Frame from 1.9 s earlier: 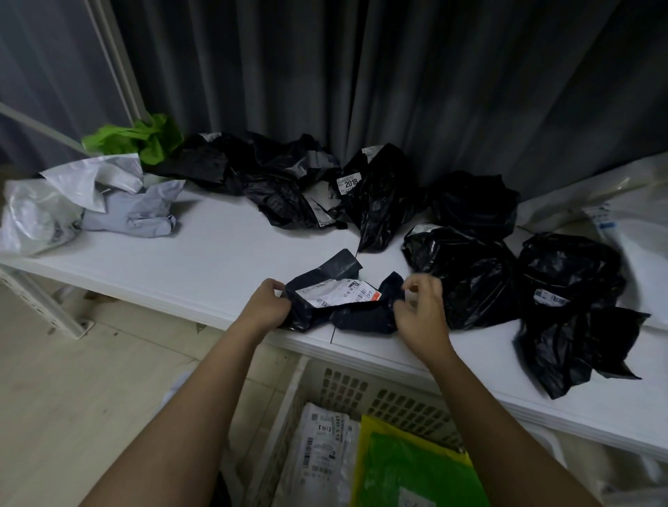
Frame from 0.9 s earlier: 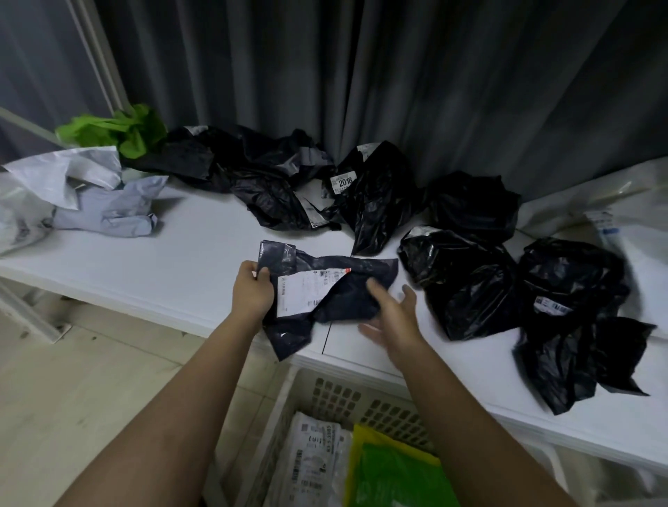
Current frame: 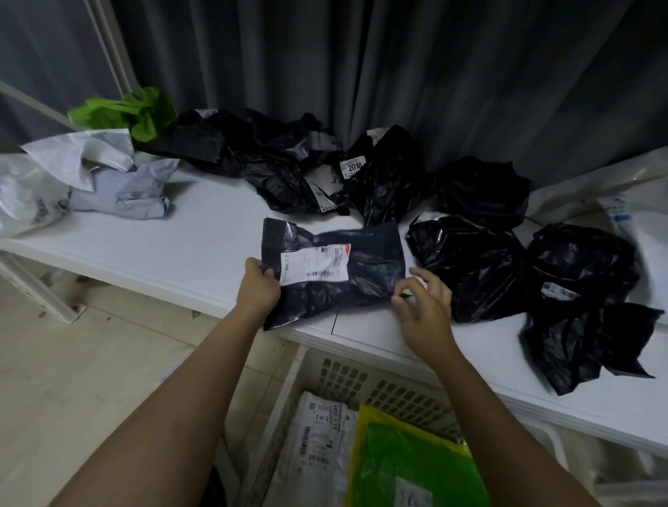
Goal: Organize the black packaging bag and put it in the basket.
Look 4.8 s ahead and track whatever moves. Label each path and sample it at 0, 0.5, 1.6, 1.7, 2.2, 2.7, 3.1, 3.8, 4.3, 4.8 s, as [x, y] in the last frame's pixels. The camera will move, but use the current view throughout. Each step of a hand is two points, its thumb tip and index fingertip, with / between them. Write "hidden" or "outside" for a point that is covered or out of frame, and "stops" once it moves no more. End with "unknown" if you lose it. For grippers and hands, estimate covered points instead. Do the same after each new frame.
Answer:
dark navy mailer bag with white label: [332, 272] [337, 294] [340, 297] stops
left hand: [268, 268]/[267, 268] [275, 274]/[271, 272] [327, 283]/[325, 256] [329, 284]/[324, 256] [331, 283]/[331, 249] [331, 279]/[327, 250] [331, 281]/[332, 253] stops
right hand: [394, 298]/[393, 299] [334, 269]/[338, 252] [330, 288]/[342, 260] stops

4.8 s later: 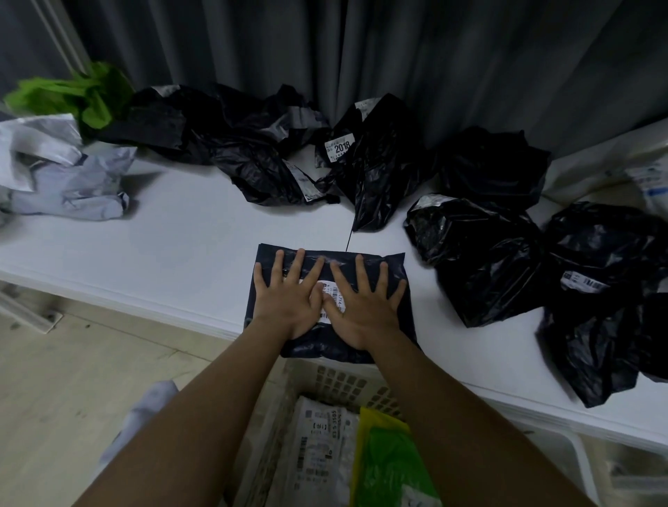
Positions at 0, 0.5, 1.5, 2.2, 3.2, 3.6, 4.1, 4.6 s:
left hand: [319, 282]/[320, 250] [320, 282]/[320, 250] [329, 295]/[330, 264] [328, 305]/[329, 267] [326, 303]/[328, 268] [327, 289]/[319, 249] [325, 286]/[322, 250] [323, 283]/[321, 250]
right hand: [321, 292]/[334, 259] [326, 292]/[341, 254] [332, 293]/[347, 257] [329, 306]/[337, 268] [329, 304]/[337, 269] [326, 300]/[337, 256] stops

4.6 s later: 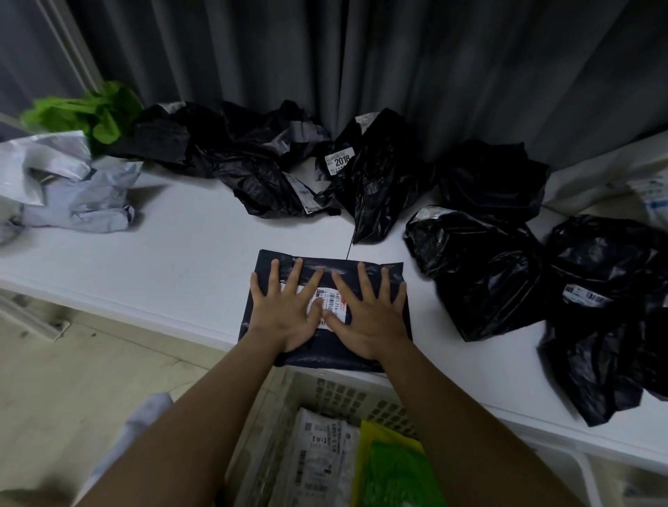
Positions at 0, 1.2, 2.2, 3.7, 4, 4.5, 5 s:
dark navy mailer bag with white label: [328, 310] [330, 334] outside outside stops
black mailer bag with two white labels: [604, 362] [604, 362] [604, 362] [618, 353] [605, 348] outside [587, 299]
left hand: [321, 295]/[320, 262] [258, 335]/[252, 294] outside/[411, 490] [548, 363]/[547, 348] [563, 354]/[550, 333] outside/[660, 308] [542, 295]/[551, 275]
right hand: [323, 310]/[335, 269] [405, 368]/[404, 313] outside [625, 379]/outside [647, 383]/[654, 355] outside outside

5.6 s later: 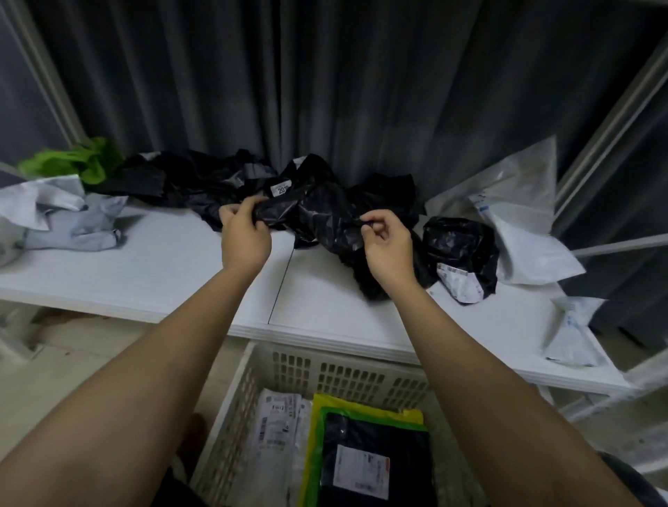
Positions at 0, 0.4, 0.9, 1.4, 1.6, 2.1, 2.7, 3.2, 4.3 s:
black mailer bag with two white labels: [315, 214] [294, 279] [297, 288] [292, 291] [293, 292] [296, 297] [293, 302] stops
left hand: [251, 224]/[263, 199] [246, 291]/[261, 258] [248, 312]/[256, 274] [286, 268]/[285, 259] [287, 279]/[292, 256] [291, 281]/[294, 260] [290, 288]/[291, 267] [291, 290]/[290, 268] [281, 293]/[282, 271]
right hand: [367, 228]/[362, 220] [333, 291]/[318, 280] [332, 307]/[330, 300] [294, 276]/[305, 258] [292, 285]/[303, 262] [294, 289]/[302, 266] [295, 292]/[302, 269] [295, 293]/[302, 272] [287, 299]/[298, 274]

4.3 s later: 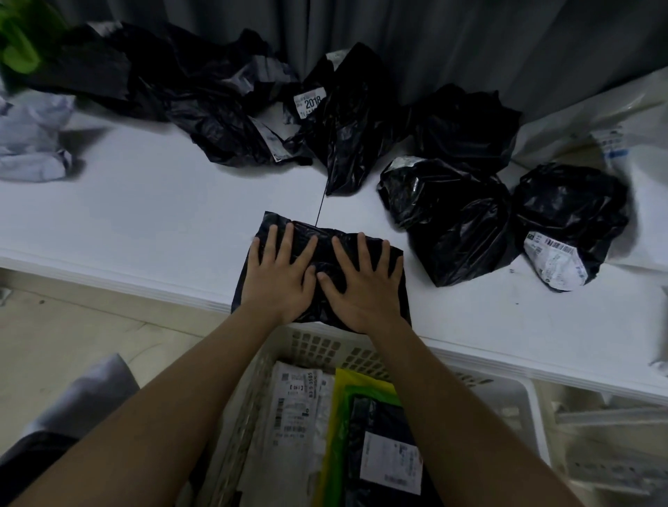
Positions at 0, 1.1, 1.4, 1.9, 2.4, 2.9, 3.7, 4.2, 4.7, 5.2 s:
black mailer bag with two white labels: [319, 274] [339, 298] [390, 335] [436, 404] [414, 450] [395, 463] [384, 471] [393, 443] stops
left hand: [314, 266]/[312, 229] [365, 377]/[338, 301] [358, 362]/[369, 351] [437, 412]/[437, 403] [388, 437]/[387, 401] [384, 461]/[365, 401] [375, 502]/[393, 427] [440, 413]/[427, 402] outside outside
right hand: [321, 272]/[336, 234] [399, 345]/[383, 327] [468, 381]/[456, 380] [540, 467]/[533, 438] [501, 477]/[501, 449] [460, 486]/[469, 431] outside/[412, 431] [469, 414]/[465, 408] outside outside

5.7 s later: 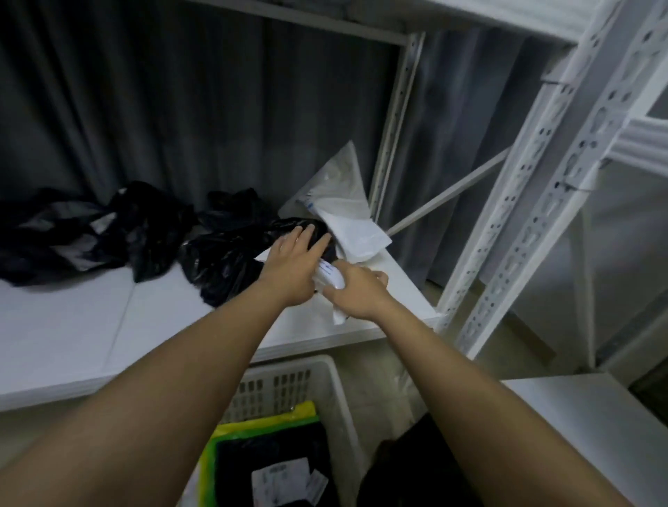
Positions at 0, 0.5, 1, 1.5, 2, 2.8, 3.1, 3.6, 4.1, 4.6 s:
small white plastic bag with blue print: [331, 278] [143, 300] [125, 323] [133, 319] [136, 320] [132, 332] [130, 332] [132, 331] [134, 332] [137, 344]
left hand: [315, 275]/[324, 227] [109, 292]/[107, 290] [95, 315]/[91, 311] [110, 314]/[107, 310] [117, 319]/[117, 293] [126, 317]/[126, 300] [128, 321]/[123, 299] [128, 324]/[124, 303] [132, 327]/[125, 304] [134, 338]/[132, 316]
right hand: [323, 283]/[330, 270] [155, 309]/[158, 287] [144, 322]/[141, 309] [151, 316]/[144, 302] [144, 333]/[148, 298] [140, 322]/[146, 302] [139, 323]/[147, 303] [138, 325]/[148, 304] [138, 326]/[148, 305] [137, 373]/[148, 329]

